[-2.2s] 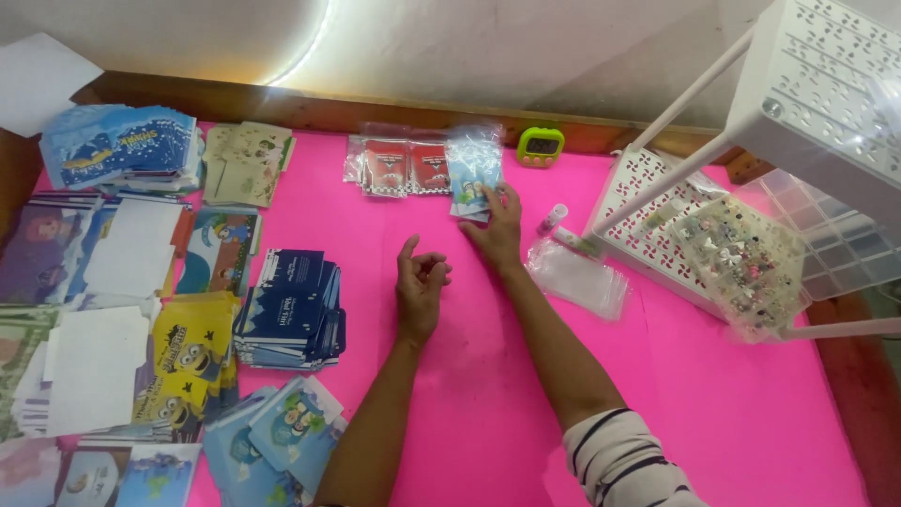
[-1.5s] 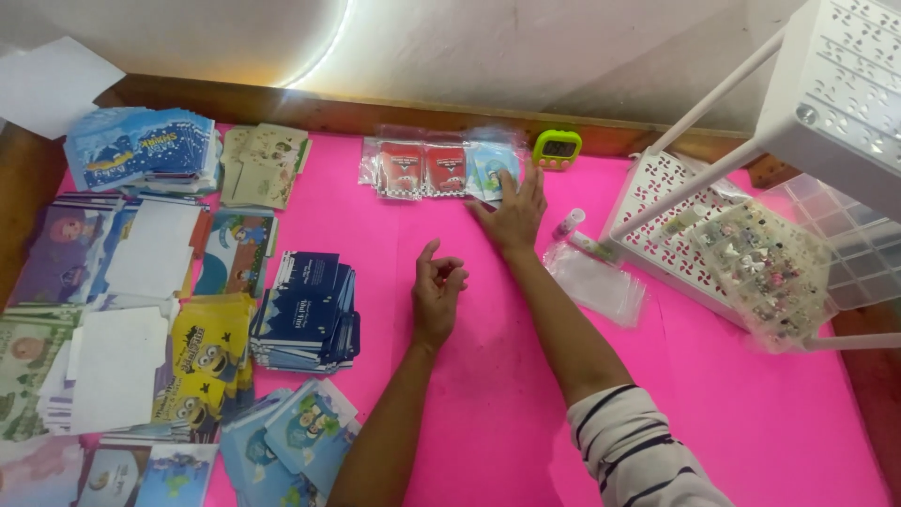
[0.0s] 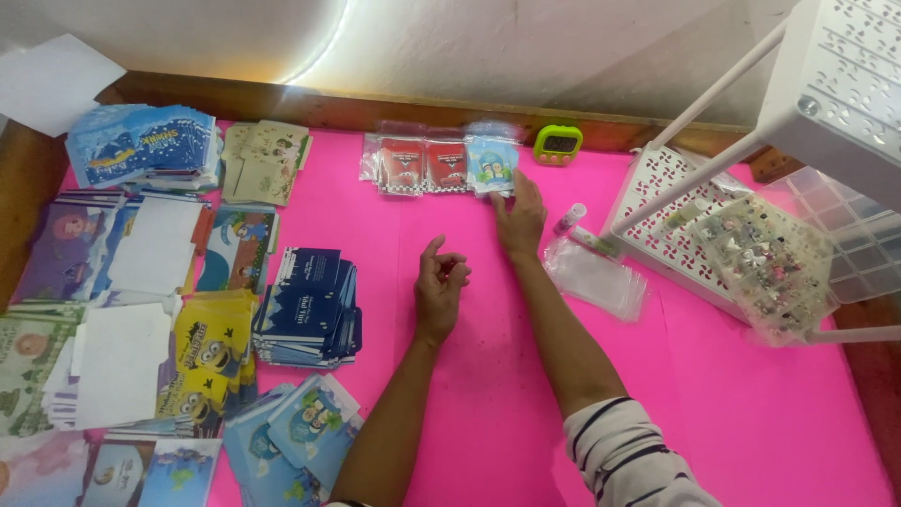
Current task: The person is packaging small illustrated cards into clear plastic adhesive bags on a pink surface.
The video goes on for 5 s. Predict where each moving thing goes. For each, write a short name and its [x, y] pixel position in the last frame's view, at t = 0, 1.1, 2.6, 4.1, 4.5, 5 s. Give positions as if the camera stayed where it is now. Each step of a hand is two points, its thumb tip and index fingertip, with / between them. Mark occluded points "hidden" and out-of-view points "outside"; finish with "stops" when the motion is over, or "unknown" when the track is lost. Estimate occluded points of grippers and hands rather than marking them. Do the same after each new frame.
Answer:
blue illustrated foldable card with white back: [315, 421] [315, 421] [326, 418] [483, 288] [489, 291] [522, 266]
left hand: [460, 266]/[443, 239] [451, 265]/[460, 264] [471, 279]/[472, 267] [451, 265]/[429, 231] [454, 268]/[434, 232] [497, 312]/[507, 265]
right hand: [491, 191]/[514, 171] [423, 299]/[417, 287] [317, 404]/[315, 386] [505, 296]/[532, 273] [527, 295]/[538, 269] [557, 281]/[564, 267]

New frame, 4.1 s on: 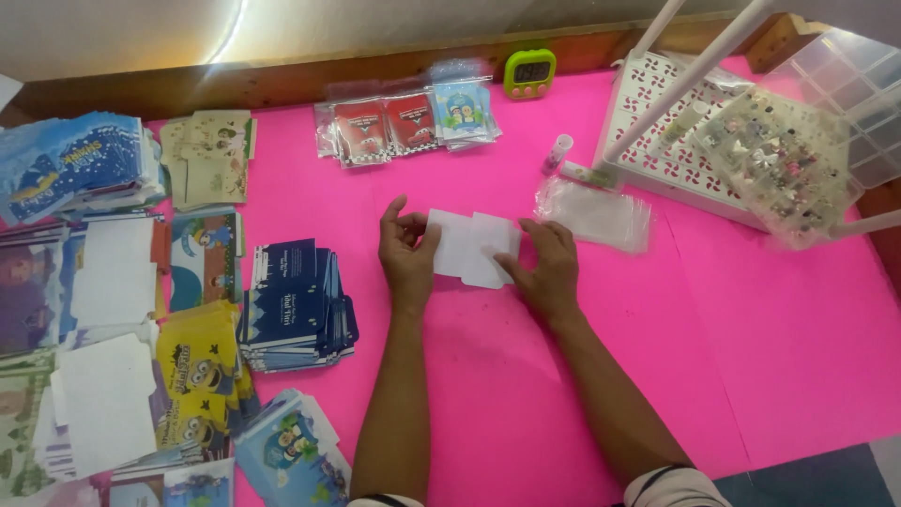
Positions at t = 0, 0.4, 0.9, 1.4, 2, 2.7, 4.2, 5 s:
blue illustrated foldable card with white back: [472, 248] [481, 250] [511, 216] [501, 226] [493, 252] [490, 270] [483, 265] [476, 267]
purple and white glue stick: [558, 152] [558, 152] [558, 152] [558, 152] [558, 152] [558, 152] [509, 212] [481, 225]
left hand: [433, 230]/[401, 198] [437, 232]/[407, 197] [493, 270]/[492, 219] [501, 263]/[497, 249] [481, 252]/[480, 220] [470, 240]/[476, 245] [436, 243]/[455, 225] [436, 248]/[454, 224]
right hand: [497, 253]/[522, 222] [521, 246]/[528, 216] [551, 225]/[556, 208] [538, 226]/[542, 207] [522, 240]/[520, 224] [510, 239]/[522, 210] [515, 225]/[532, 189] [483, 232]/[487, 187]

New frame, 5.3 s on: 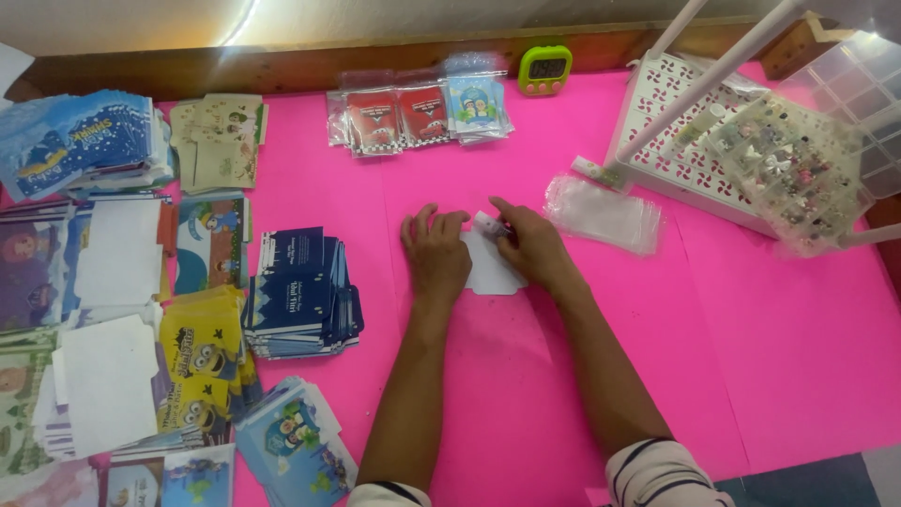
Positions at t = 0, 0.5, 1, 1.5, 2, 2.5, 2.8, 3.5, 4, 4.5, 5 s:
purple and white glue stick: [491, 225] [500, 211] [495, 211] [519, 214] [530, 224] [536, 264] [536, 274] [560, 196] [542, 199] stops
left hand: [444, 245]/[464, 220] [443, 240]/[459, 207] [444, 240]/[459, 210] [446, 240]/[460, 213] [487, 251]/[486, 240] [488, 252]/[486, 238] [488, 251]/[486, 238] [486, 251]/[486, 229] [486, 251]/[486, 233] [492, 246]/[496, 242] [479, 248]/[475, 236]
right hand: [502, 239]/[494, 201] [492, 229]/[509, 182] [489, 222]/[489, 191] [512, 229]/[513, 195] [523, 246]/[527, 212] [530, 282]/[530, 259] [535, 294]/[527, 270] [545, 209]/[565, 181] [562, 214]/[575, 197] [520, 256]/[505, 242] [517, 261]/[509, 244]

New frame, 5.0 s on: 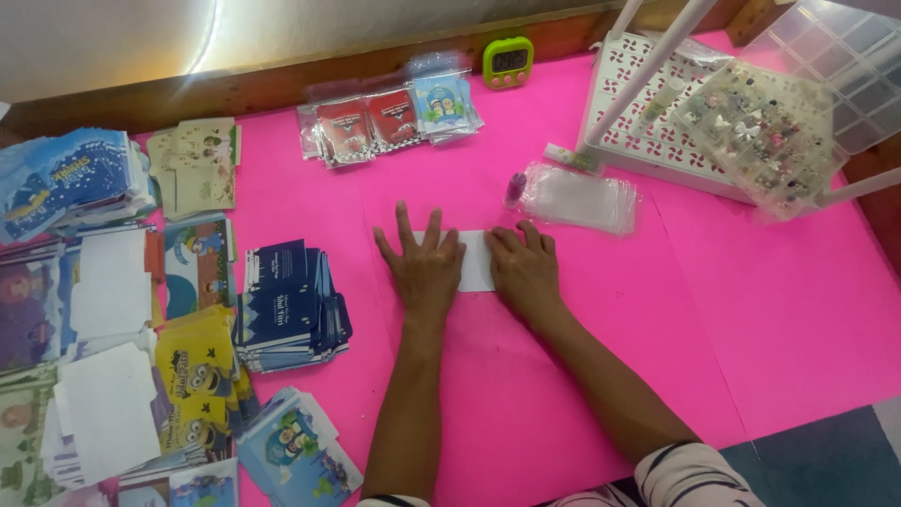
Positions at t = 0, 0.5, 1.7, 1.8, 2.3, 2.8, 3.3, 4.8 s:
blue illustrated foldable card with white back: [474, 262] [458, 231] [454, 226] [455, 226] [453, 226] [453, 232] [455, 242] [459, 259]
left hand: [459, 244]/[453, 233] [459, 245]/[453, 231] [461, 260]/[465, 252] [462, 260]/[466, 252] [458, 267]/[457, 243] [436, 249]/[424, 212] [444, 242]/[426, 204] [457, 262]/[453, 225]
right hand: [499, 253]/[489, 237] [492, 279]/[489, 261] [488, 259]/[488, 252] [489, 260]/[487, 250] [491, 260]/[480, 233] [490, 259]/[479, 233] [494, 262]/[474, 237] [484, 268]/[487, 265]

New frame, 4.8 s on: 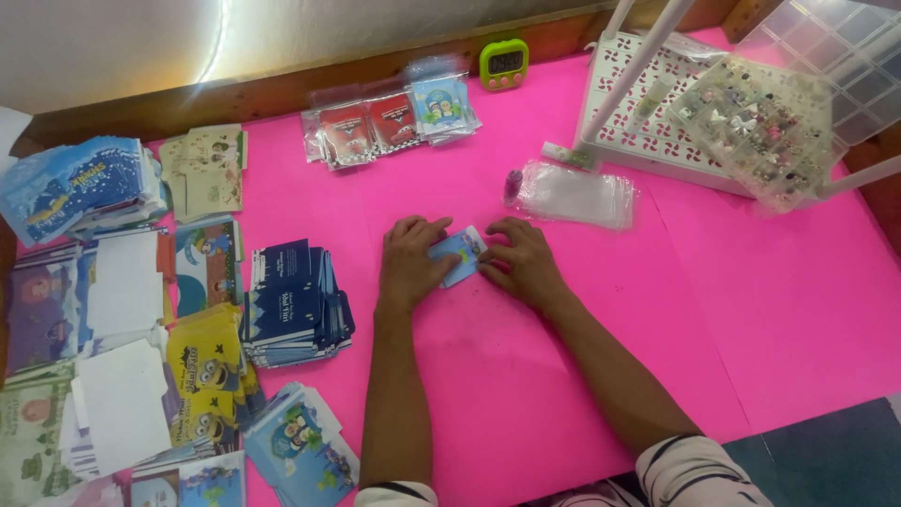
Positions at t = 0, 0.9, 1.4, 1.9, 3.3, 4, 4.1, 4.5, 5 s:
blue illustrated foldable card with white back: [458, 256] [461, 239] [453, 241] [453, 248] [469, 269] [446, 221] [443, 221] [450, 228] [458, 240]
clear plastic adhesive bag: hidden hidden [574, 194] [576, 202] [490, 282] [501, 294] [502, 288] [495, 288] [481, 291]
left hand: [455, 259]/[451, 222] [454, 244]/[425, 194] [440, 243]/[446, 226] [450, 240]/[457, 234] [473, 274]/[468, 267] [444, 242]/[410, 190] [441, 241]/[401, 188] [447, 240]/[453, 222] [467, 246]/[466, 242]
right hand: [482, 264]/[486, 261] [489, 254]/[486, 255] [565, 205]/[579, 196] [559, 213]/[559, 214] [490, 251]/[487, 235] [488, 251]/[488, 240] [489, 244]/[489, 240] [486, 250]/[488, 248] [481, 260]/[483, 251]

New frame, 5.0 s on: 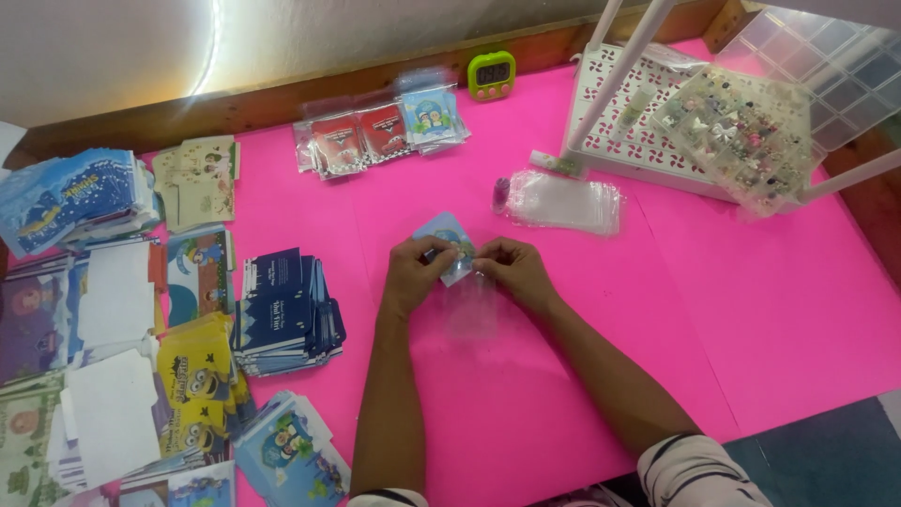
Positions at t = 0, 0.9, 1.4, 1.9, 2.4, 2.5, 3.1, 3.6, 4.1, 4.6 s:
blue illustrated foldable card with white back: [448, 246] [442, 239] [445, 249] [449, 269] [455, 280] [456, 280] [467, 279] [479, 265] [485, 279] [490, 287]
clear plastic adhesive bag: [470, 297] [479, 305] [489, 299] [486, 310] [483, 304] [483, 303] [488, 300] [485, 279] [486, 280] [490, 285]
left hand: [456, 253]/[455, 249] [428, 246]/[417, 208] [429, 250]/[426, 216] [446, 255]/[443, 233] [451, 263]/[453, 249] [455, 264]/[456, 247] [456, 251]/[459, 232] [455, 246]/[455, 238] [461, 253]/[454, 233] [469, 265]/[466, 254]
right hand: [470, 266]/[472, 258] [468, 279]/[466, 266] [473, 261]/[468, 259] [473, 274]/[466, 261] [471, 274]/[468, 264] [469, 276]/[468, 265] [470, 277]/[463, 253] [475, 251]/[479, 230] [476, 251]/[478, 242] [476, 246]/[476, 242]

